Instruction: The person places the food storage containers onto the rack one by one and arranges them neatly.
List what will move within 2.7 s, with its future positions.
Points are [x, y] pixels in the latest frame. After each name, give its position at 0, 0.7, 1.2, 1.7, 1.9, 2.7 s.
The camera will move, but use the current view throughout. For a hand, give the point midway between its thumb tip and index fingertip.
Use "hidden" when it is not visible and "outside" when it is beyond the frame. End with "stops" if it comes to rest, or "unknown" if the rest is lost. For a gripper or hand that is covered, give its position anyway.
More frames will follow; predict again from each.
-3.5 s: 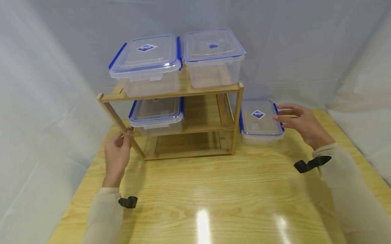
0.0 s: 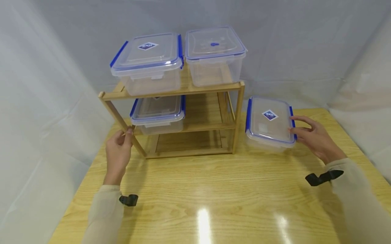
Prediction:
shallow clear food container with blue-clip lid and diamond label: [270, 123] [279, 136] [282, 147] [275, 159] [267, 163] [230, 158]
right hand: [282, 123] [294, 138] [298, 147] [295, 157] [287, 159] [250, 151]

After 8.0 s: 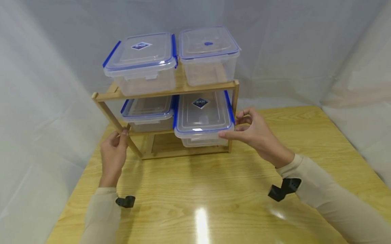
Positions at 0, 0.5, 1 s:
right hand: [224, 127] [222, 128] [214, 130]

